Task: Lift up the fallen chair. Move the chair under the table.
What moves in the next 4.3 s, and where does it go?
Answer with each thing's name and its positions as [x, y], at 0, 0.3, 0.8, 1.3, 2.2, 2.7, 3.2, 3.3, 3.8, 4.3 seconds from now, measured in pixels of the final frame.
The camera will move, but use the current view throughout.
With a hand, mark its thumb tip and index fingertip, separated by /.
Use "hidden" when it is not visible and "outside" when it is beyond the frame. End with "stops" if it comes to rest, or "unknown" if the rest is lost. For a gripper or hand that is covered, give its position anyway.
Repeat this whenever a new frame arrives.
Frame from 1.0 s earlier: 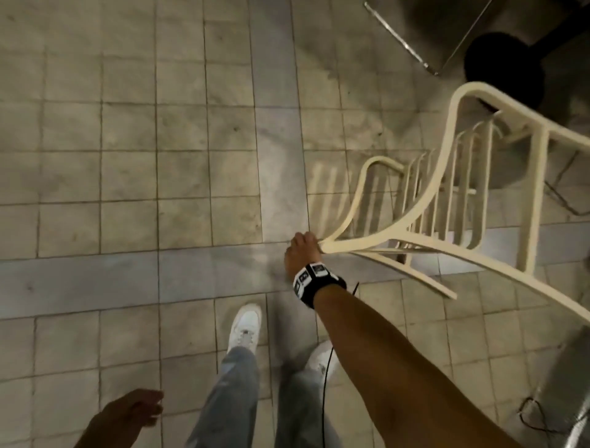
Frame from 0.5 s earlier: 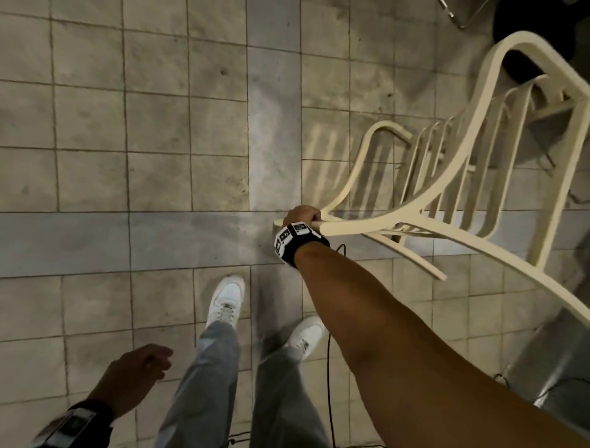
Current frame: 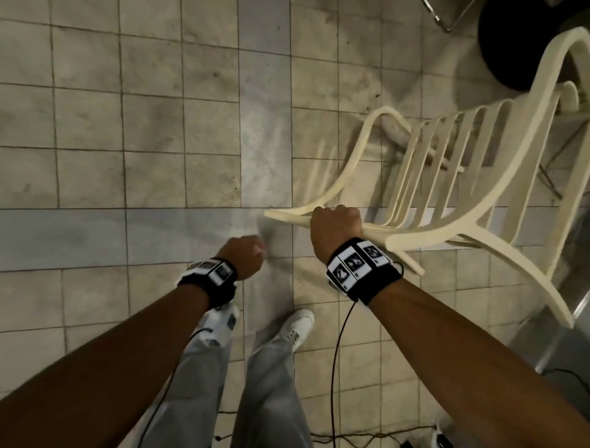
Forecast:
cream slatted armchair: [447, 176] [474, 184] outside outside outside outside outside outside outside outside
left hand: [261, 251]/[261, 247] [310, 236]/[304, 226] [367, 233]/[353, 223] [507, 342]/[477, 312] [531, 366]/[557, 320] unknown
right hand: [320, 231]/[322, 223] [340, 232]/[339, 229] [530, 323]/[524, 294] outside [571, 412]/[589, 392] [574, 376]/[578, 360] outside outside outside outside

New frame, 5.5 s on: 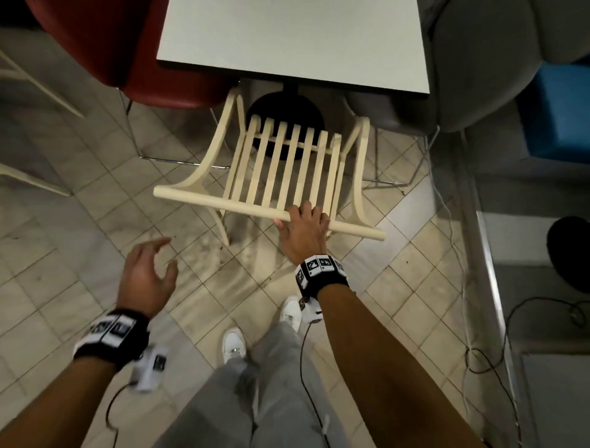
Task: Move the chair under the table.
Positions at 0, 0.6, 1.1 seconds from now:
cream slatted armchair: [281, 169] [280, 166] [288, 155]
left hand: [174, 266]/[172, 242] [248, 214]/[237, 208] [266, 201]/[256, 195]
right hand: [278, 219]/[289, 214] [318, 230]/[325, 224] [334, 208]/[340, 203]

